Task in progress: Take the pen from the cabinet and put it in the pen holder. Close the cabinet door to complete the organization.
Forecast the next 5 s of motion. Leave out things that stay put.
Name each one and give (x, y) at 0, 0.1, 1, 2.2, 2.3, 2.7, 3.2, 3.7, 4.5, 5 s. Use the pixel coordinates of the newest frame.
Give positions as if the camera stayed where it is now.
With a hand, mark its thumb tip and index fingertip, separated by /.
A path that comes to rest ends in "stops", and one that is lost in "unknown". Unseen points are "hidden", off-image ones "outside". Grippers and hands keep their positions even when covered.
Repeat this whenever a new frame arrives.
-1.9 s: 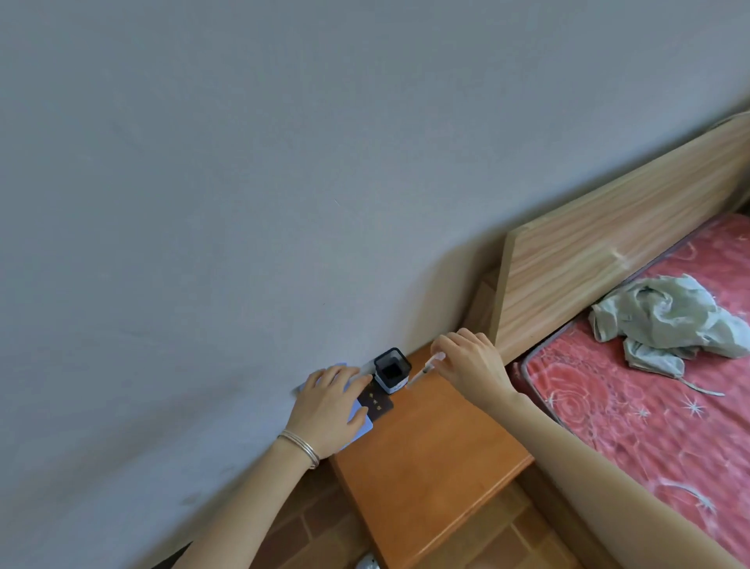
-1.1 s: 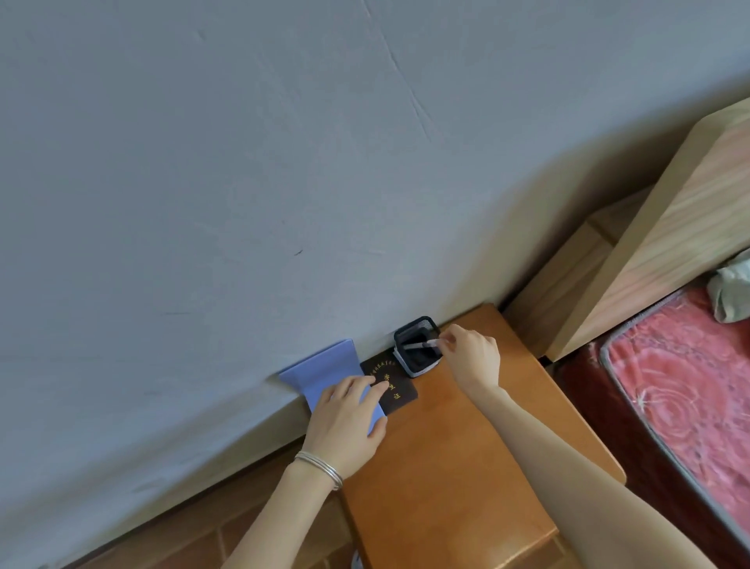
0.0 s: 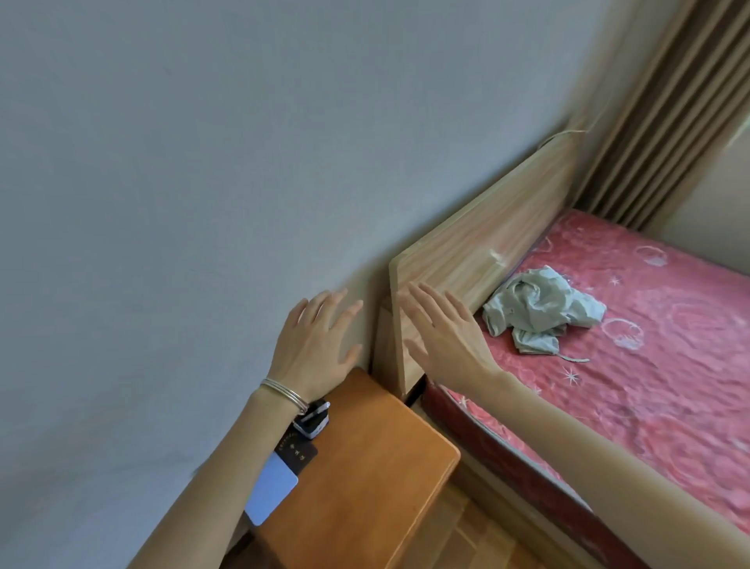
left hand: (355, 345)/(353, 312) (366, 350)/(368, 314) outside unknown
right hand: (407, 341)/(404, 295) (426, 354)/(425, 306) outside unknown

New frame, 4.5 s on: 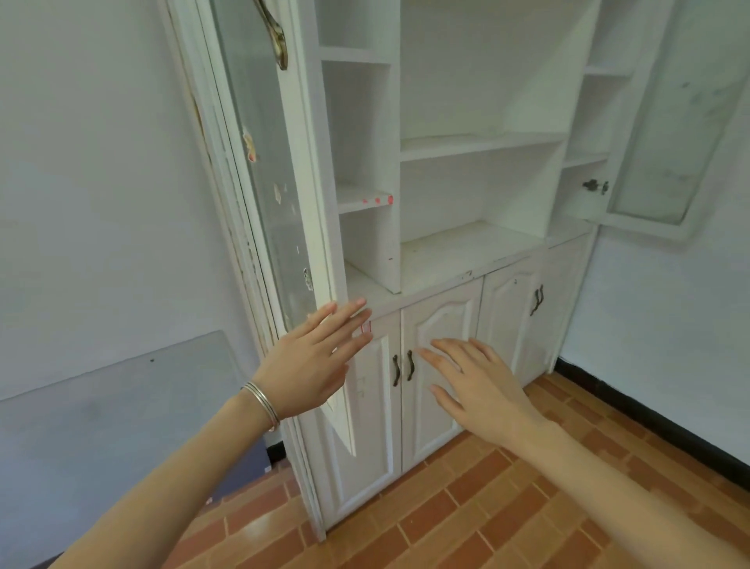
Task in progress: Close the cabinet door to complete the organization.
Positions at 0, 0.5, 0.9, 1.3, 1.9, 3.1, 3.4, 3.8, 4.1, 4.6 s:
white glass cabinet door with butterfly sticker: (281, 199) (312, 194) (342, 179) (347, 170) (346, 176) (324, 185) (348, 201) (348, 201) hidden hidden
left hand: (348, 358)/(367, 326) (399, 333)/(407, 313) (434, 286)/(430, 285) (434, 251)/(426, 254) (424, 238)/(415, 238) (404, 236)/(394, 232) (447, 245)/(439, 241) (518, 275)/(512, 273) (575, 281)/(570, 279) (694, 274)/(686, 270)
right hand: (434, 380)/(426, 352) (466, 352)/(458, 331) (495, 300)/(486, 286) (499, 275)/(489, 265) (462, 246)/(454, 238) (439, 231)/(431, 226) (480, 240)/(474, 234) (556, 278)/(553, 270) (616, 291)/(614, 280) (744, 283)/(735, 274)

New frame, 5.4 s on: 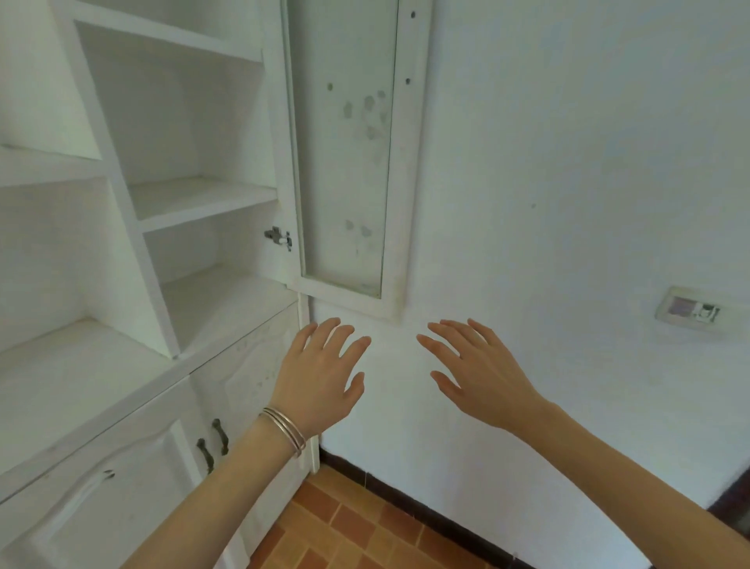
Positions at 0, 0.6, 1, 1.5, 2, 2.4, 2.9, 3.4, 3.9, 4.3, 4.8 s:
white glass cabinet door with cartoon sticker cluster: (346, 152) (346, 152) (346, 152) (349, 161) (309, 152) (250, 147) (238, 143) (222, 149) stops
left hand: (359, 372)/(355, 349) (371, 297)/(362, 286) (373, 268)/(364, 258) (339, 266)/(324, 257) (263, 282)/(246, 271) (144, 269)/(127, 255) (81, 215)/(67, 175) (78, 195)/(60, 158) stops
right hand: (434, 369)/(427, 338) (422, 262)/(412, 247) (403, 229)/(393, 218) (381, 237)/(366, 230) (319, 266)/(301, 262) (225, 285)/(209, 282) (186, 290)/(168, 287) (147, 281)/(131, 278) (136, 277)/(122, 273) (142, 279)/(126, 269) (142, 274)/(122, 266)

